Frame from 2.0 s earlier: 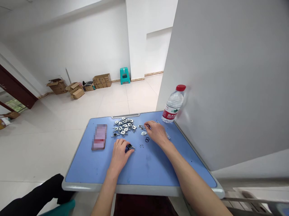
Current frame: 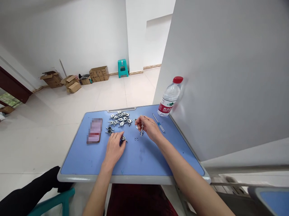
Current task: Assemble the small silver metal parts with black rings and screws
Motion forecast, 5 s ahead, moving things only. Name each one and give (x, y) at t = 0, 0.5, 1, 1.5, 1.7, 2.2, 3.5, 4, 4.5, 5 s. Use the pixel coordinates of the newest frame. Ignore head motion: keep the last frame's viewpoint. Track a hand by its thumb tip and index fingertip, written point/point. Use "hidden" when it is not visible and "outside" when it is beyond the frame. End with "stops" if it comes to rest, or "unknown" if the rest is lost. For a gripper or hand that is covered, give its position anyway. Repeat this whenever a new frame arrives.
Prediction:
small thin screwdriver: (142, 127) (128, 136) (128, 136) (127, 136) (128, 136) hidden (127, 136) stops
left hand: (123, 140)/(126, 133) (125, 141)/(128, 135) (125, 141)/(127, 137) (125, 141)/(127, 136) (125, 141)/(127, 135) (124, 141)/(126, 141) (125, 141)/(127, 135) stops
right hand: (139, 115)/(137, 123) (126, 127)/(127, 133) (125, 130)/(126, 135) (126, 130)/(125, 134) (126, 130)/(126, 134) (123, 132)/(120, 126) (125, 131)/(119, 131) (124, 131)/(120, 126) (125, 132)/(121, 131) (124, 132)/(119, 129)

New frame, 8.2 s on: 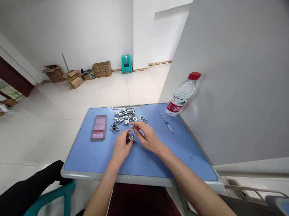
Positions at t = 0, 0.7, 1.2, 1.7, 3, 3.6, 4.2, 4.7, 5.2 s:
small thin screwdriver: (134, 134) (134, 134) (134, 134) (133, 133) (146, 132) (144, 133) (150, 127) (155, 122) hidden
right hand: (136, 129)/(130, 125) (133, 131)/(128, 128) (134, 130)/(127, 124) (137, 128)/(130, 123) (144, 132)/(142, 135) (141, 135)/(139, 134) (136, 135)/(133, 135) (153, 122)/(149, 123) (150, 125)/(147, 126)

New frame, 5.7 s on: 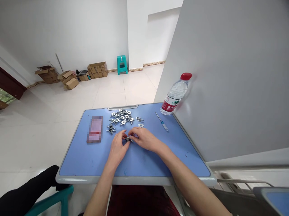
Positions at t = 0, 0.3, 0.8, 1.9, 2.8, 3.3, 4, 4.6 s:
left hand: (128, 141)/(127, 131) (128, 141)/(128, 131) (125, 142)/(127, 131) (127, 141)/(129, 140) (127, 136)/(126, 133) (127, 136)/(126, 133) (122, 134)/(121, 131) (129, 138)/(128, 135)
right hand: (131, 136)/(129, 138) (131, 138)/(129, 138) (130, 138)/(129, 138) (133, 136)/(128, 136) (131, 134)/(126, 134) (128, 134)/(126, 136) (151, 128)/(146, 131) (132, 136)/(129, 138)

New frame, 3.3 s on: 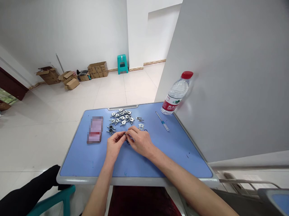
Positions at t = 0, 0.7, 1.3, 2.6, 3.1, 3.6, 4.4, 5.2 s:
small thin screwdriver: hidden hidden hidden (142, 120) (143, 119) (145, 122) (140, 126) (132, 131)
silver pronged metal part: (128, 142) (128, 142) (128, 142) (121, 132) hidden hidden hidden hidden
small silver pin: (125, 134) (121, 131) (127, 136) (138, 118) hidden hidden hidden hidden
left hand: (127, 136)/(126, 133) (122, 135)/(121, 131) (129, 139)/(128, 135) (120, 133)/(125, 131) (119, 128)/(124, 122) (128, 137)/(130, 135) (130, 144)/(131, 137) (130, 139)/(130, 137)
right hand: (129, 135)/(126, 136) (151, 129)/(147, 131) (132, 136)/(129, 138) (141, 118)/(138, 120) (141, 119)/(138, 120) (144, 111)/(140, 113) (133, 126)/(133, 126) (133, 123)/(136, 127)

